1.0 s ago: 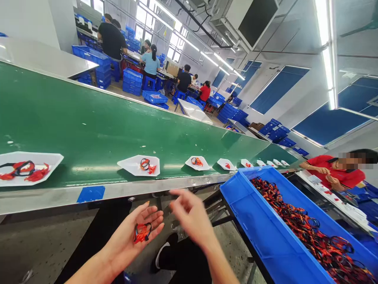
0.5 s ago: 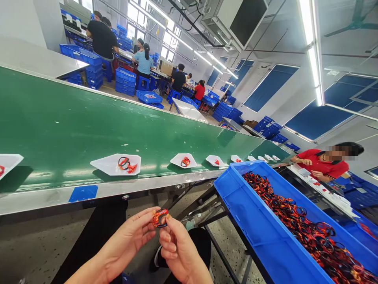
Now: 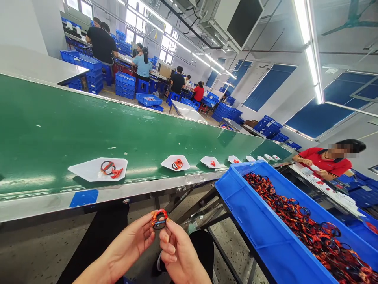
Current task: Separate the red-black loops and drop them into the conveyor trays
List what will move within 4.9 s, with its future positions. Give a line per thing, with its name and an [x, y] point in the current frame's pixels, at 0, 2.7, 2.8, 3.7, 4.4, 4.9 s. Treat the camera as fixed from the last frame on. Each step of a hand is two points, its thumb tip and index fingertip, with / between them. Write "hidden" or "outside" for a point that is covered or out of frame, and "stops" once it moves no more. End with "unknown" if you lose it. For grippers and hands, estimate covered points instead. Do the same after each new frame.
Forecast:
red-black loop: [159, 219] [181, 161] stops
bunch of red-black loops: hidden [266, 210] [209, 216] [161, 225] [156, 227] [149, 231]
red-black loop: hidden hidden hidden hidden [164, 211] [174, 204]
right hand: [169, 219]/[163, 227] [262, 199]/[255, 196] [212, 216]/[209, 213] [163, 233]/[161, 227] [169, 219]/[167, 219] [176, 214]/[175, 213]

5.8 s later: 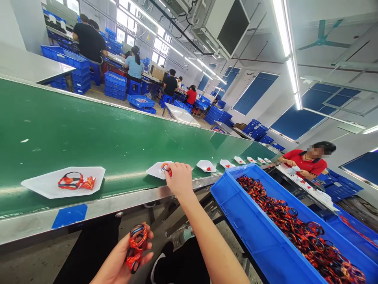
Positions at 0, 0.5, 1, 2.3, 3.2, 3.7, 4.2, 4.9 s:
bunch of red-black loops: [136, 246] [139, 242] [141, 250] [138, 248] [137, 263] [138, 265] [140, 263] hidden
red-black loop: [165, 169] [152, 171] [152, 171] [152, 171] [152, 171] [152, 171] [152, 171] hidden
red-black loop: hidden hidden hidden [174, 204] [159, 172] stops
red-black loop: hidden hidden hidden hidden [157, 230] [162, 232] [150, 232] [170, 172]
left hand: [143, 231]/[147, 226] [145, 227]/[149, 226] [150, 231]/[152, 233] [147, 222]/[150, 228] [149, 222]/[160, 229] [154, 227]/[162, 232] [153, 230]/[156, 240] [151, 225]/[152, 228]
right hand: [166, 171]/[167, 171] [155, 226]/[151, 210] [150, 245]/[146, 227] [179, 207]/[170, 208] [161, 225]/[158, 235] [164, 230]/[158, 234] [148, 251]/[143, 239] [171, 178]/[166, 179]

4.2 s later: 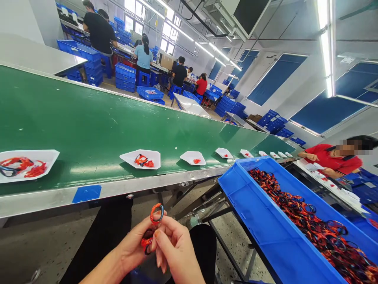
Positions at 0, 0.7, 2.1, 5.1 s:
red-black loop: [157, 214] [177, 160] [154, 159] hidden
red-black loop: hidden [149, 233] [179, 217] [153, 147]
left hand: [160, 212]/[162, 222] [158, 208]/[159, 211] [152, 204]/[160, 206] unknown
right hand: [154, 230]/[150, 219] [177, 166]/[173, 167] [176, 209]/[170, 213] [286, 182]/[278, 183]

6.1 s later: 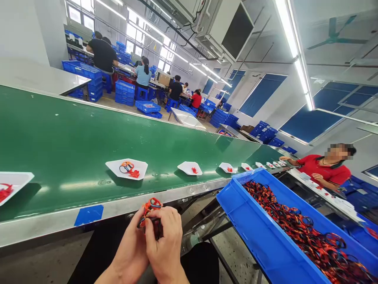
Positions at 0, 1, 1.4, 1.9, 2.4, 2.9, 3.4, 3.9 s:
bunch of red-black loops: [151, 216] [150, 237] [142, 230] [140, 228] [146, 234] [146, 234] [144, 234] [140, 238]
red-black loop: hidden [184, 209] [175, 174] [152, 173] stops
red-black loop: hidden hidden hidden [150, 230] [183, 227] [179, 221] [193, 171] [117, 180]
left hand: [149, 211]/[156, 207] [150, 218]/[158, 219] [137, 210]/[150, 209] [137, 211]/[149, 208] [145, 214]/[156, 211] stops
right hand: [152, 222]/[150, 218] [189, 211]/[185, 223] [179, 175]/[176, 181] [159, 234]/[155, 231] [184, 225]/[177, 226] [183, 223]/[174, 224] [195, 172]/[195, 170] [176, 221]/[173, 229]

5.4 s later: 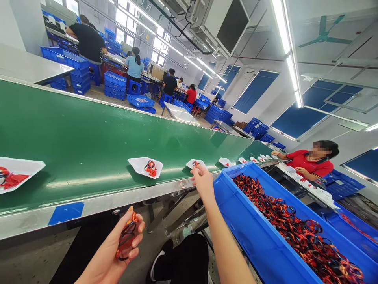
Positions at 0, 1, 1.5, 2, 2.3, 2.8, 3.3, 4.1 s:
bunch of red-black loops: [128, 236] [136, 244] [132, 260] [132, 256] [133, 256] hidden hidden hidden
red-black loop: [196, 164] [169, 169] stops
red-black loop: hidden [148, 232] [158, 237] [157, 229] [158, 228] [197, 165] [193, 167] [193, 167]
red-black loop: hidden hidden hidden hidden hidden [132, 236] [133, 226] [160, 223]
left hand: [138, 210]/[142, 218] [142, 217]/[153, 217] [153, 231]/[155, 240] [148, 226]/[152, 236] [151, 226]/[154, 238] [136, 217]/[142, 214] [133, 212]/[142, 208] [138, 218]/[149, 213]
right hand: [192, 167]/[192, 165] [154, 233]/[151, 234] [158, 234]/[155, 241] [160, 231]/[155, 234] [159, 229]/[153, 231] [194, 163]/[194, 166] [138, 236]/[136, 232] [162, 222]/[158, 228]

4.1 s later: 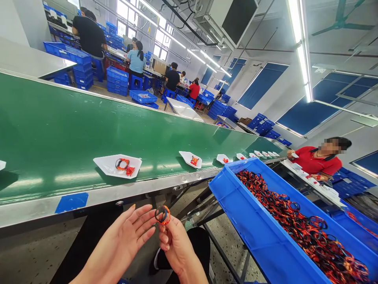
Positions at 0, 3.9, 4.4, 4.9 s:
red-black loop: [162, 215] [178, 159] stops
bunch of red-black loops: hidden [289, 199] [152, 216] [155, 223]
right hand: [165, 214]/[160, 220] [282, 177]/[273, 176] [145, 219]/[148, 212] [167, 212]/[161, 205]

